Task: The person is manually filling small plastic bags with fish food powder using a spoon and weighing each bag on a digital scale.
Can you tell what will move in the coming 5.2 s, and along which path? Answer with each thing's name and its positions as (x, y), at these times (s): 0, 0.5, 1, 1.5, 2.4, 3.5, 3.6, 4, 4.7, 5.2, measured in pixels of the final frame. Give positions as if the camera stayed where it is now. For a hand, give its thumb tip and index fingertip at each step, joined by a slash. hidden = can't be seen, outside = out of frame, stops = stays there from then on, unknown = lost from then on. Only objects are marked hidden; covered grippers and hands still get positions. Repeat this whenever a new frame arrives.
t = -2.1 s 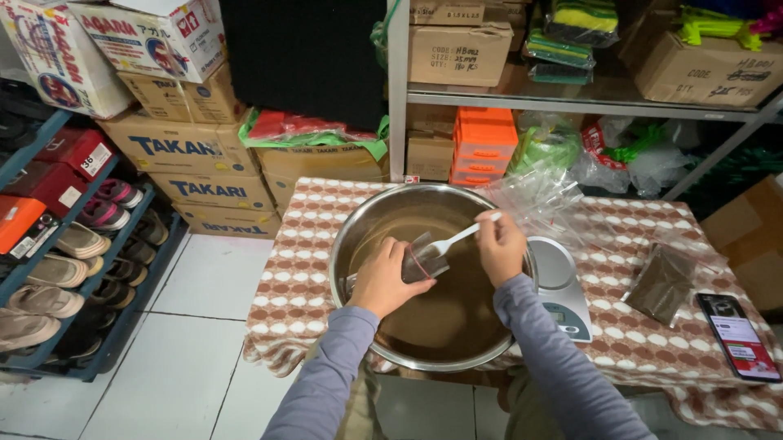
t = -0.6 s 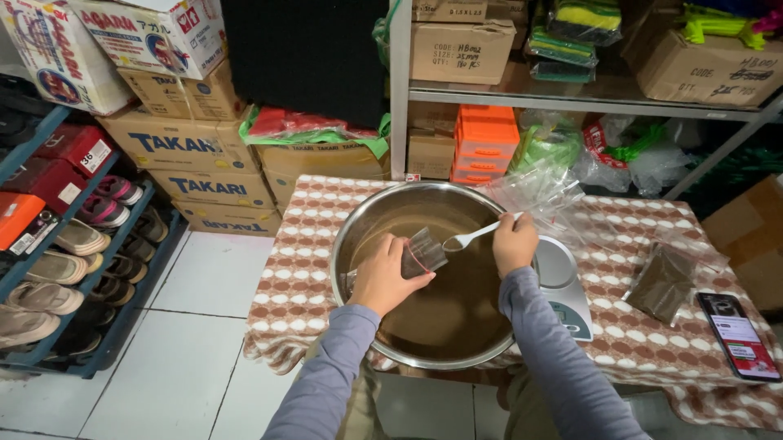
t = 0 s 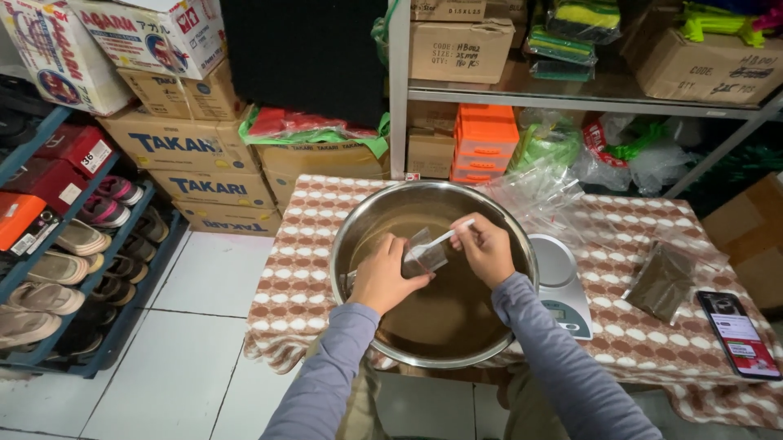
white plastic spoon: (440, 238) (442, 261) (465, 244) (470, 231) (444, 261) (464, 230) (448, 236) (473, 227) (461, 244) (483, 224)
right hand: (461, 225)/(453, 225) (451, 246)/(458, 252) (484, 226)/(480, 229) (497, 216)/(488, 216) (451, 245)/(460, 251) (491, 215)/(482, 215) (471, 222)/(463, 222) (503, 212)/(497, 213) (473, 229)/(473, 234) (517, 213)/(513, 216)

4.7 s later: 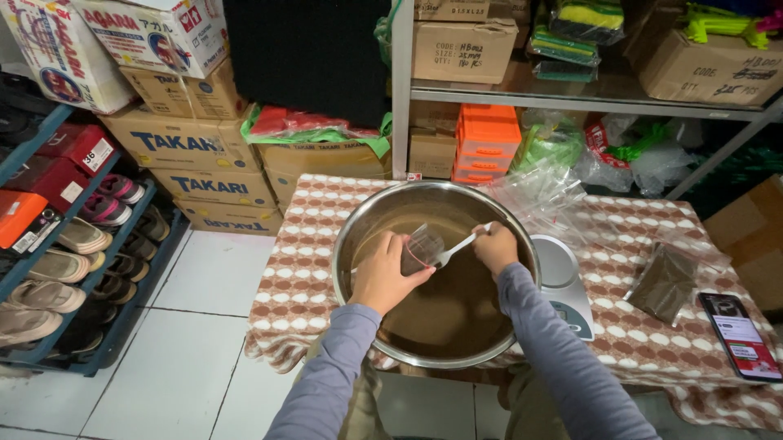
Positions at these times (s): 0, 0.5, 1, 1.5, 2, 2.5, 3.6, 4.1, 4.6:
white plastic spoon: (462, 244) (485, 224) (449, 233) (438, 259) (462, 241) (485, 228) (458, 253) (468, 254) (489, 228)
right hand: (475, 229)/(474, 234) (519, 213)/(515, 216) (479, 219)/(469, 227) (448, 243)/(446, 250) (480, 226)/(475, 229) (515, 214)/(511, 216) (460, 232)/(462, 238) (479, 229)/(483, 230) (521, 213)/(521, 223)

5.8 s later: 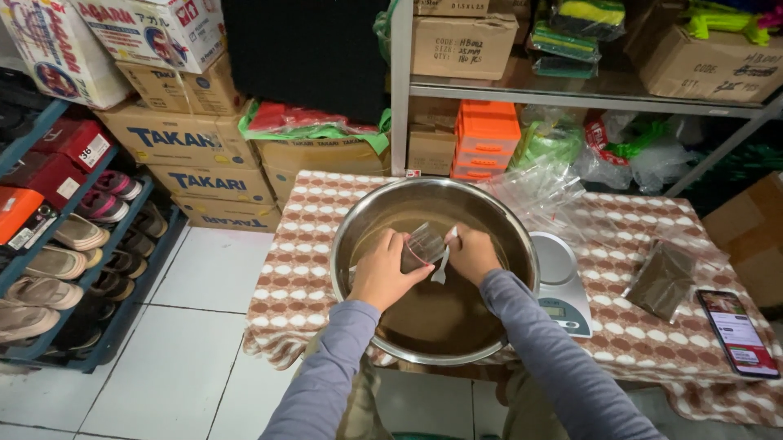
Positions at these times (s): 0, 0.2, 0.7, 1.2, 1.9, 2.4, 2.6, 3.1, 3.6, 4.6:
white plastic spoon: (445, 255) (450, 257) (476, 231) (464, 230) (475, 218) (432, 256) (439, 252) (475, 226) (463, 229) (442, 258)
right hand: (450, 237)/(452, 241) (458, 239)/(459, 241) (500, 212)/(498, 219) (494, 212)/(485, 212) (510, 207)/(503, 210) (443, 243)/(437, 246) (451, 240)/(444, 244) (503, 210)/(499, 213) (489, 213)/(484, 214) (450, 244)/(449, 252)

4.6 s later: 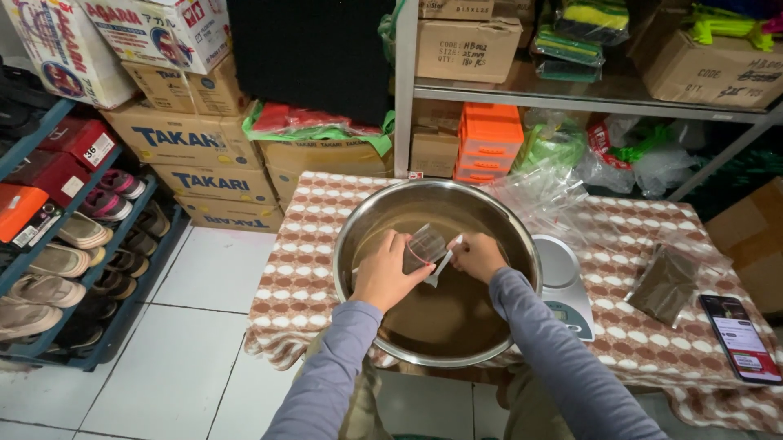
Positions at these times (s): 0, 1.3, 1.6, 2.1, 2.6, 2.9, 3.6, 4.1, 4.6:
white plastic spoon: (444, 260) (452, 234) (462, 228) (458, 233) (467, 234) (472, 229) (461, 233) (481, 221) (441, 253)
right hand: (452, 247)/(451, 254) (477, 219)/(467, 221) (499, 212)/(488, 214) (476, 222)/(470, 222) (489, 223)/(484, 224) (500, 216)/(495, 218) (482, 218)/(475, 219) (519, 212)/(508, 216) (452, 246)/(447, 248)

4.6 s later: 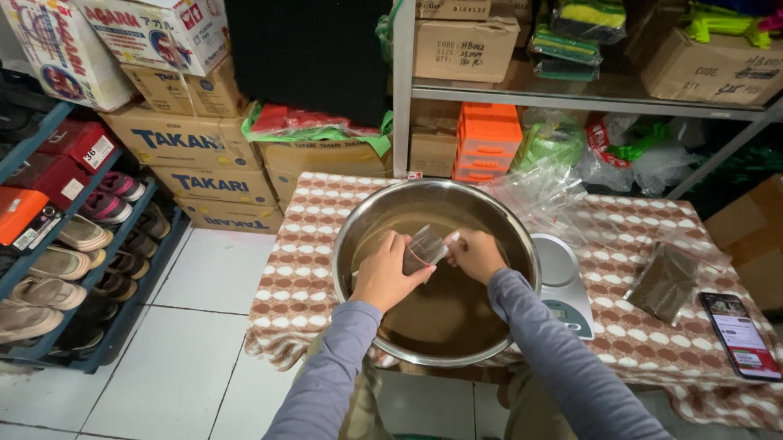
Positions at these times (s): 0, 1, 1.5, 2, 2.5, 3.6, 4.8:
white plastic spoon: (440, 252) (479, 230) (460, 229) (437, 262) (462, 245) (443, 237) (460, 244)
right hand: (451, 245)/(446, 247) (507, 216)/(500, 217) (492, 214)/(484, 217) (448, 246)/(450, 257) (479, 226)/(475, 229) (470, 222)/(460, 223) (478, 227)/(476, 229)

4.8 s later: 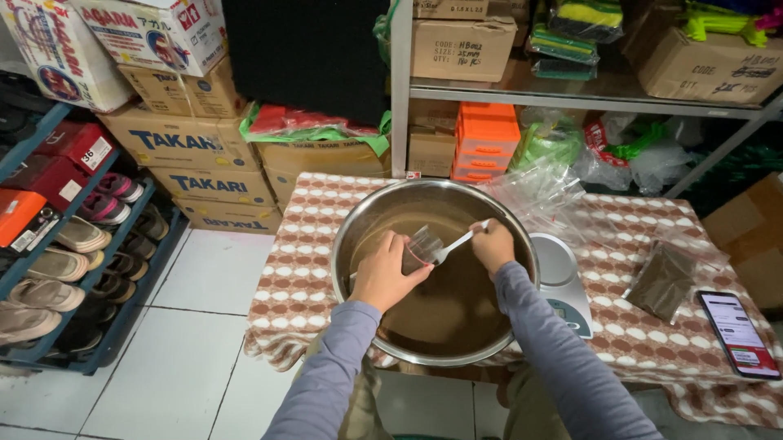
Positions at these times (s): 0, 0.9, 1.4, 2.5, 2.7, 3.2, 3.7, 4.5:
white plastic spoon: (459, 243) (444, 235) (475, 220) (442, 260) (448, 256) (484, 224) (437, 240) (450, 262)
left hand: (432, 274)/(406, 245) (431, 279)/(406, 250) (426, 266)/(406, 225) (425, 267)/(400, 235) (424, 267)/(398, 235) (431, 279)/(404, 245) stops
right hand: (476, 226)/(475, 228) (471, 219)/(462, 220) (500, 209)/(493, 213) (449, 244)/(449, 249) (462, 235)/(460, 243) (515, 212)/(514, 214) (459, 224)/(450, 227) (458, 242)/(462, 246)

